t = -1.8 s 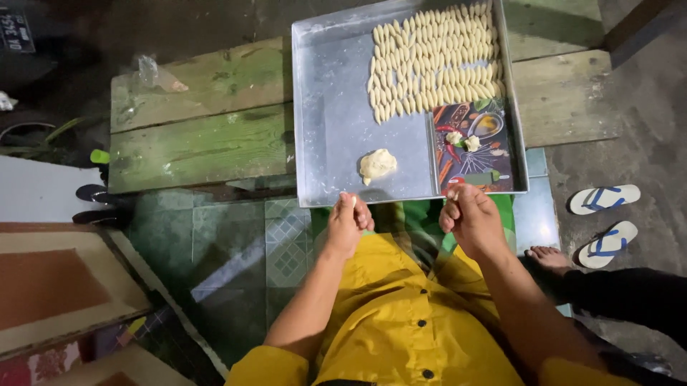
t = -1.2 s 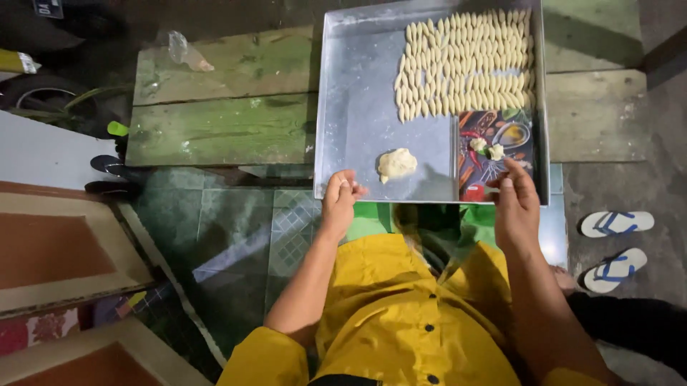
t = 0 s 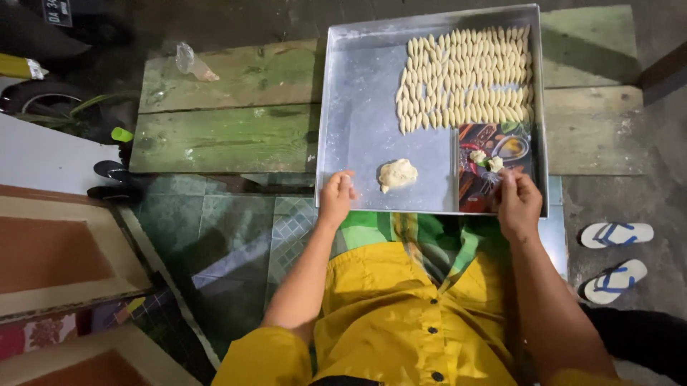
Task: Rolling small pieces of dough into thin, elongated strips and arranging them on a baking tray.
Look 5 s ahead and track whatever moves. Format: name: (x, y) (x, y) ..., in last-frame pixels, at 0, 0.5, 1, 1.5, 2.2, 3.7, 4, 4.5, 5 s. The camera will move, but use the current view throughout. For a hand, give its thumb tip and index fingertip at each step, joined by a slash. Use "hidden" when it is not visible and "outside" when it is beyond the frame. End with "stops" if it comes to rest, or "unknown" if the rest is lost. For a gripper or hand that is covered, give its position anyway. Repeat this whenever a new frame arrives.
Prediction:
small dough piece: (507, 175) (514, 176) hidden hidden (500, 179) (431, 190) (405, 192) (403, 193) (400, 195)
small dough piece: (347, 180) (349, 178) (351, 180) (356, 180) (363, 181) hidden hidden hidden hidden
left hand: (346, 178)/(352, 174) (346, 174)/(352, 176) (354, 181)/(356, 174) (352, 180)/(360, 183) (364, 185)/(368, 183) (362, 164)/(388, 170) (396, 166)/(403, 170) (373, 176)/(394, 158) (356, 161)/(402, 153)
right hand: (508, 177)/(502, 172) (514, 173)/(509, 166) (503, 178)/(500, 170) (510, 176)/(495, 182) (502, 179)/(496, 181) (427, 196)/(435, 188) (418, 196)/(407, 188) (430, 182)/(434, 134) (420, 161)/(431, 110)

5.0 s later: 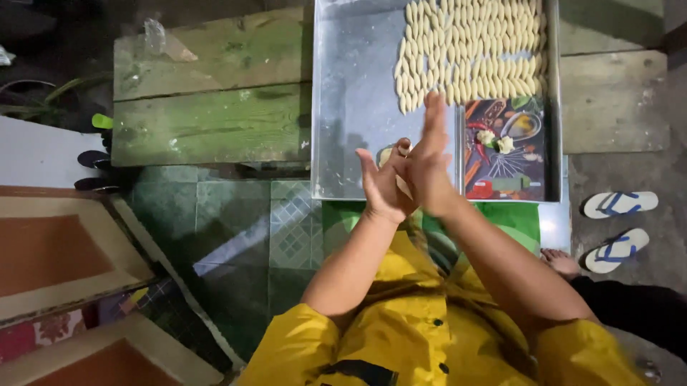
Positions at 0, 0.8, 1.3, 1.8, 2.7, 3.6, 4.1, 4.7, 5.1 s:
small dough piece: (404, 186) (410, 170) (414, 161) (396, 103) (407, 102) (407, 102) (407, 102) hidden hidden
small dough piece: hidden hidden hidden hidden hidden (418, 190) (402, 125) (392, 83) (400, 102)
left hand: (354, 149)/(405, 139) (359, 158)/(406, 146) (391, 148)/(402, 150) (396, 99)/(381, 96) (391, 177)/(413, 139) (362, 157)/(434, 129) (430, 147)/(431, 148) (390, 76)/(389, 77) (398, 92)/(400, 89)
right hand: (425, 149)/(438, 90) (374, 153)/(435, 111) (407, 171)/(418, 161) (420, 200)/(431, 179) (453, 163)/(468, 118) (470, 150)/(461, 132) (434, 178)/(450, 151) (505, 158)/(523, 143) (514, 150)/(523, 139)

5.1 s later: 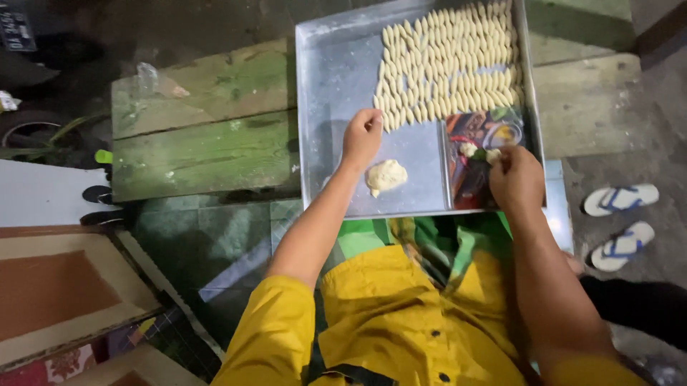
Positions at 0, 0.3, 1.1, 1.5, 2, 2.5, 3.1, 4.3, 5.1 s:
small dough lump: (494, 157) (471, 172) (445, 216) (438, 207) hidden hidden hidden hidden hidden
left hand: (375, 120)/(378, 116) (425, 188)/(425, 177) (410, 216)/(411, 209) (392, 206)/(392, 189) (398, 205)/(404, 200) (374, 197)/(386, 199) (342, 193)/(357, 204) (351, 195)/(360, 191) (352, 193)/(361, 189)
right hand: (495, 165)/(502, 155) (469, 176)/(482, 160) (443, 211)/(448, 202) (446, 200)/(441, 191) (441, 201)/(433, 198) (454, 193)/(441, 197) (490, 183)/(475, 193) (489, 182)/(471, 193) (483, 180)/(471, 179)

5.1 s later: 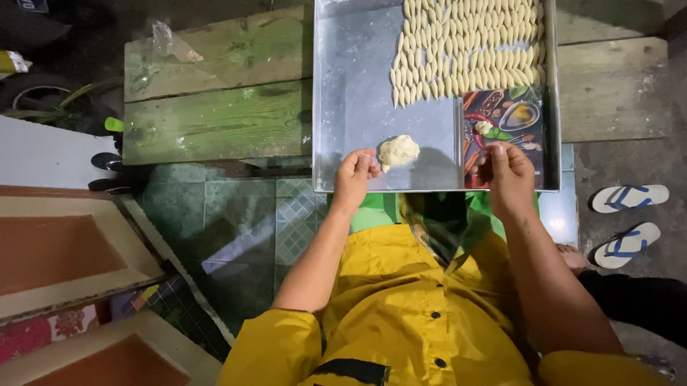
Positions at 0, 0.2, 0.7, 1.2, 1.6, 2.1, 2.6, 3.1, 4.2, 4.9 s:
left hand: (364, 156)/(373, 153) (358, 155)/(369, 152) (356, 150)/(369, 153) (350, 148)/(366, 156) (357, 150)/(372, 157) (360, 150)/(373, 155) (366, 157)/(376, 148) (368, 152)/(376, 150) (379, 166)/(403, 141) (376, 164)/(406, 118)
right hand: (499, 146)/(487, 145) (501, 146)/(488, 144) (501, 142)/(485, 147) (497, 143)/(483, 146) (494, 145)/(481, 149) (489, 148)/(481, 142) (489, 149)/(483, 138) (493, 146)/(479, 146) (427, 149)/(437, 95) (416, 133)/(448, 87)

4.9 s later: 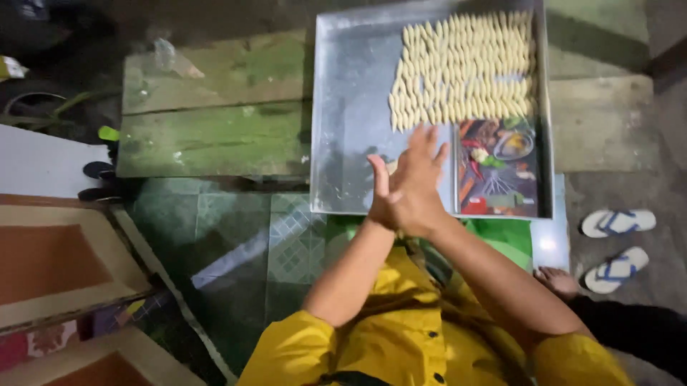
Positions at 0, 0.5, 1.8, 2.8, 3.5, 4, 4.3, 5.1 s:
small dough lump: hidden hidden (390, 65) (388, 81) stops
small dough piece: hidden hidden hidden hidden hidden (404, 189) (403, 187) (377, 57)
left hand: (377, 179)/(407, 135) (378, 164)/(423, 158) (393, 66)/(384, 67) (402, 198)/(412, 185) (391, 190)/(410, 132) (359, 164)/(422, 131) (354, 148)/(417, 122) (380, 63)/(376, 62)
right hand: (417, 150)/(449, 107) (403, 157)/(428, 120) (429, 195)/(441, 171) (400, 221)/(407, 201) (437, 186)/(449, 139) (429, 157)/(454, 118) (415, 187)/(429, 163) (469, 176)/(481, 163)

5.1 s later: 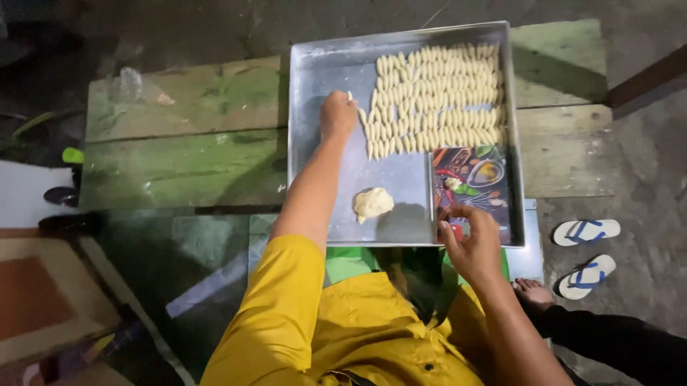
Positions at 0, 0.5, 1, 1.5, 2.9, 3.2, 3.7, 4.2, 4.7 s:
small dough piece: (349, 96) (357, 98) (365, 101) (369, 117) stops
small dough lump: (453, 183) (453, 183) (453, 183) (429, 202) (440, 220) (467, 210) (467, 208) stops
small dough piece: hidden hidden hidden hidden (362, 236) (333, 224) hidden hidden hidden
left hand: (352, 103)/(348, 101) (352, 103)/(355, 104) (357, 102)/(360, 102) (406, 201)/(406, 187) (365, 237)/(369, 233) (330, 222)/(340, 224) (329, 220)/(340, 230) (323, 217)/(337, 223) (332, 219)/(337, 215)
right hand: (442, 225)/(453, 212) (450, 204)/(460, 193) (449, 199)/(466, 185) (428, 215)/(434, 204) (441, 228)/(437, 226) (468, 217)/(461, 215) (474, 214)/(461, 223) (480, 213)/(464, 221) (469, 216)/(462, 213)

